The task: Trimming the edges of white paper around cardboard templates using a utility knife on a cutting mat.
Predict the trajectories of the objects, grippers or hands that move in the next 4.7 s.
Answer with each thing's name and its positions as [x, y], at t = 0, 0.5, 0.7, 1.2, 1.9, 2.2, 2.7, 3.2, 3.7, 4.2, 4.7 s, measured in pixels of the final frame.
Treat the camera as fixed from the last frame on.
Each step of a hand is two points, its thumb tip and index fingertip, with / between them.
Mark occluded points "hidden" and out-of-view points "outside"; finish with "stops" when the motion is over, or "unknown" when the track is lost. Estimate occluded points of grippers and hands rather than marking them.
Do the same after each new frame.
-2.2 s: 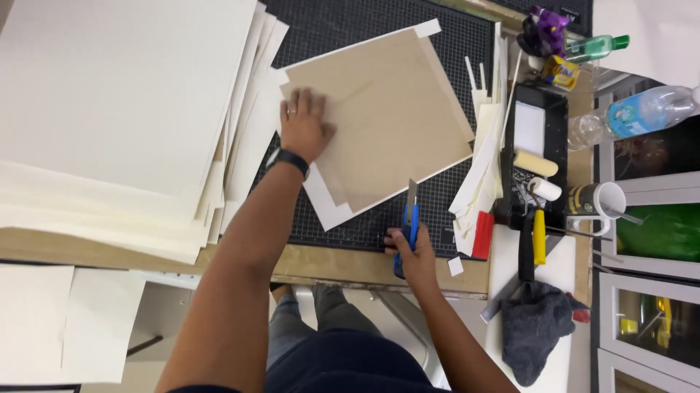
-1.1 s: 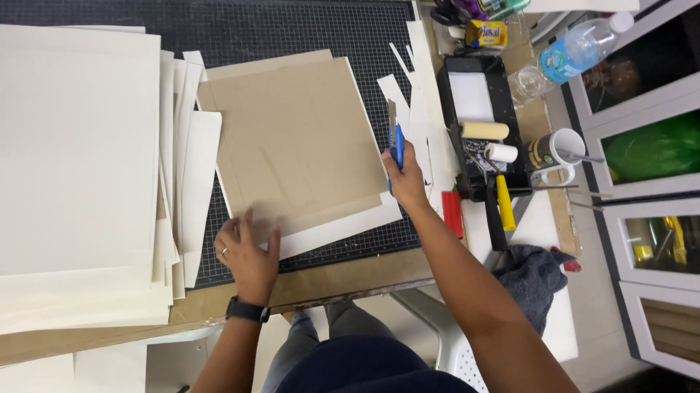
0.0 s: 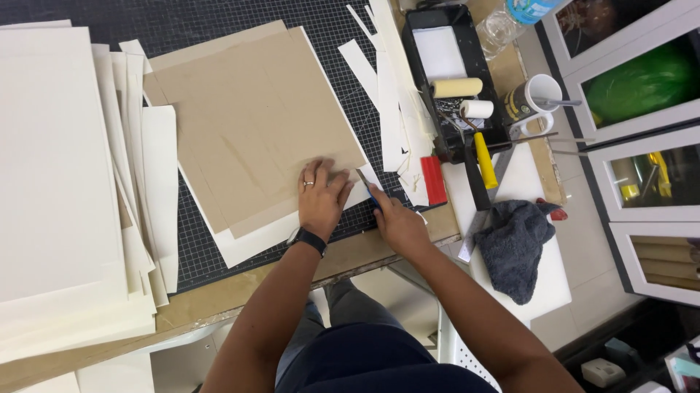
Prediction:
blue utility knife: [372, 193] [376, 202] [383, 215] [391, 212] [389, 127] [332, 53] [315, 43] [312, 42] [320, 61] [341, 102] [360, 139]
left hand: [351, 183]/[346, 172] [351, 182]/[345, 171] [351, 182]/[345, 172] [350, 184]/[345, 173] [323, 113]/[314, 94] [319, 82]/[305, 62] [317, 82]/[304, 65] [317, 82]/[304, 65] stops
right hand: [378, 212]/[372, 188] [385, 225]/[377, 199] [391, 240]/[384, 216] [394, 230]/[390, 202] [391, 147]/[388, 112] [336, 75]/[335, 43] [320, 59]/[316, 30] [317, 60]/[311, 31] [326, 79]/[319, 53] [348, 119]/[341, 96] [365, 156]/[363, 129]

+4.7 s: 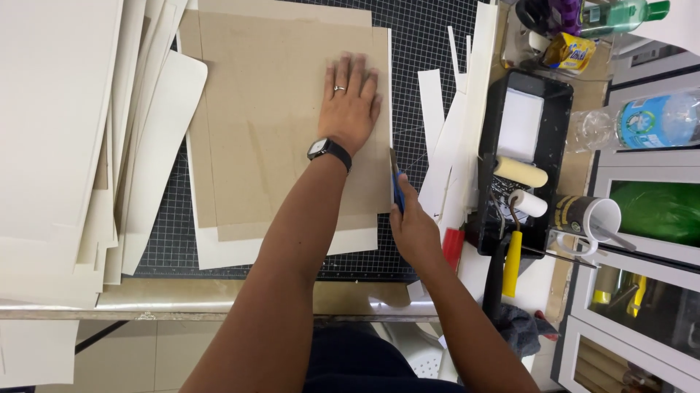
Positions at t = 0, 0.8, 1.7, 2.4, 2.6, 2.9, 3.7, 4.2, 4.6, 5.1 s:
brown cardboard template backed with white paper: [288, 122] [288, 122] [288, 122] [301, 125] [314, 129] [313, 130] [313, 130] [313, 130] [313, 125] [329, 114]
blue utility knife: [397, 187] [397, 202] [404, 263] [345, 262] [317, 279] [298, 276] [299, 257] [312, 300] [354, 271] [365, 232]
left hand: [380, 96]/[374, 70] [376, 196]/[371, 167] [371, 195]/[370, 175] [306, 271]/[299, 246] [280, 234]/[286, 219] [279, 213]/[285, 191] [280, 213]/[288, 189] [280, 213]/[287, 188] [270, 170]/[251, 139] [275, 106]/[264, 104]
right hand: [394, 208]/[404, 176] [394, 222]/[400, 194] [398, 285]/[405, 251] [337, 282]/[351, 246] [308, 295]/[319, 256] [294, 296]/[301, 259] [302, 289]/[302, 253] [316, 324]/[316, 287] [345, 286]/[360, 253] [357, 249]/[374, 219]

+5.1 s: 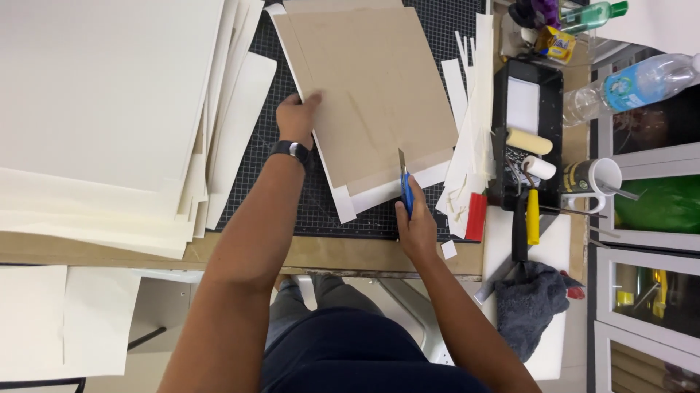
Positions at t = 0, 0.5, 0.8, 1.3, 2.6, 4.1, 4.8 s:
brown cardboard template backed with white paper: [366, 100] [297, 107] [309, 113] stops
blue utility knife: [406, 188] [434, 189] [423, 209] [411, 218] [406, 222] [459, 240] [480, 164]
left hand: [327, 91]/[315, 94] [301, 178]/[296, 178] [329, 207]/[333, 208] [387, 191]/[389, 181] [390, 192]/[388, 182] [390, 192]/[389, 180] [391, 163]/[390, 153]
right hand: [400, 203]/[412, 176] [425, 203]/[445, 180] [413, 220]/[428, 194] [406, 233]/[416, 203] [405, 243]/[409, 216] [440, 252]/[459, 249] [462, 177]/[486, 171]

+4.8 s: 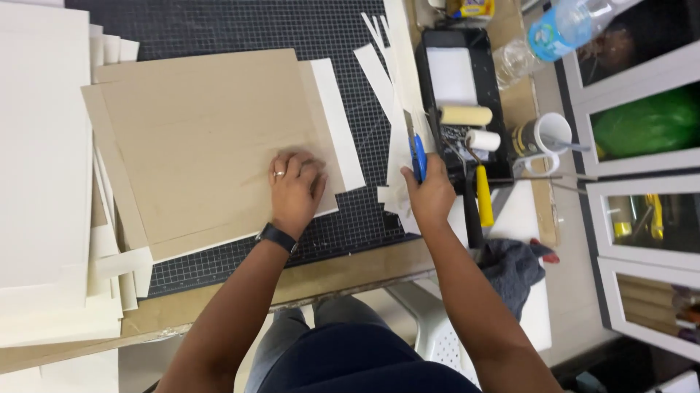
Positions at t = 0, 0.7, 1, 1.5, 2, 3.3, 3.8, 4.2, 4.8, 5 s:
blue utility knife: [418, 154] [369, 95] [336, 84] [324, 92] [322, 91] [338, 151] [338, 155] stops
left hand: [324, 176]/[321, 166] [316, 119]/[311, 98] stops
right hand: [404, 172]/[426, 160] [359, 112]/[375, 90] [330, 103]/[340, 64] [321, 110]/[325, 76] [322, 110]/[323, 78] [340, 174]/[340, 140] [341, 177]/[341, 143] [341, 179]/[343, 147] [342, 183]/[344, 152] [331, 179]/[340, 147]

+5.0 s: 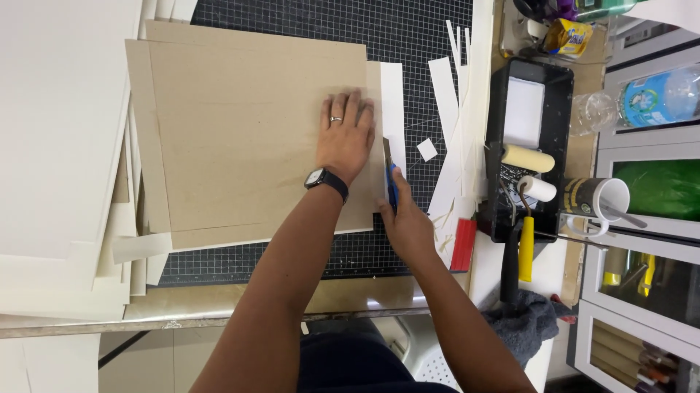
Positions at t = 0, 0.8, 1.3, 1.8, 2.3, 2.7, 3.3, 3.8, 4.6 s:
brown cardboard template backed with white paper: [259, 134] [259, 134] [259, 134] [259, 134] [259, 134] [260, 140] [282, 140] [317, 143] [317, 140]
blue utility knife: [390, 181] [390, 196] [393, 215] [394, 242] [426, 250] [442, 201] [384, 240] [340, 252] [286, 265]
wide white paper strip: hidden hidden [394, 134] [394, 134] [394, 150] [432, 137] stops
left hand: [372, 125]/[369, 105] [372, 126]/[370, 105] [372, 122]/[369, 102] [371, 123]/[369, 103] [369, 124]/[368, 111] [281, 191]/[283, 174] [201, 206]/[183, 186] [253, 214]/[248, 192] [266, 209]/[270, 186]
right hand: [380, 200]/[395, 166] [388, 219]/[397, 188] [389, 238]/[397, 207] [390, 267]/[398, 237] [418, 268]/[431, 233] [436, 212]/[451, 188] [381, 247]/[389, 210] [338, 274]/[345, 235] [289, 292]/[294, 256]

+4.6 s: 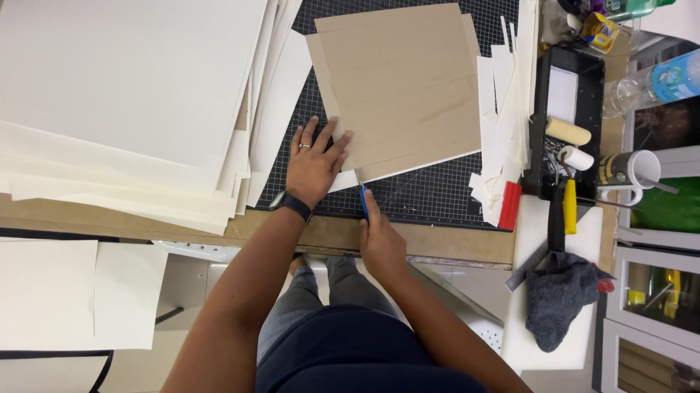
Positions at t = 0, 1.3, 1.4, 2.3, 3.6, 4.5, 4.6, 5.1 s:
brown cardboard template backed with white paper: [396, 93] [396, 93] [396, 93] [399, 94] [381, 111] [360, 124] stops
blue utility knife: [363, 199] [366, 203] [367, 206] [361, 207] [468, 165] [491, 91] [479, 91] [466, 78]
small rectangular white paper offcut: [345, 180] [345, 180] [345, 180] [339, 196] hidden hidden hidden hidden
left hand: [346, 154]/[350, 136] [350, 156]/[351, 135] [350, 156]/[351, 135] [342, 102]/[346, 87] [325, 77]/[306, 49] [436, 116]/[439, 93] [438, 107]/[439, 86] [439, 106]/[437, 88]
right hand: [364, 223]/[370, 192] [372, 238]/[373, 206] [373, 243]/[374, 210] [370, 240]/[368, 208] [467, 165]/[487, 151] [484, 106]/[500, 79] [473, 106]/[487, 81] [461, 90]/[470, 64]

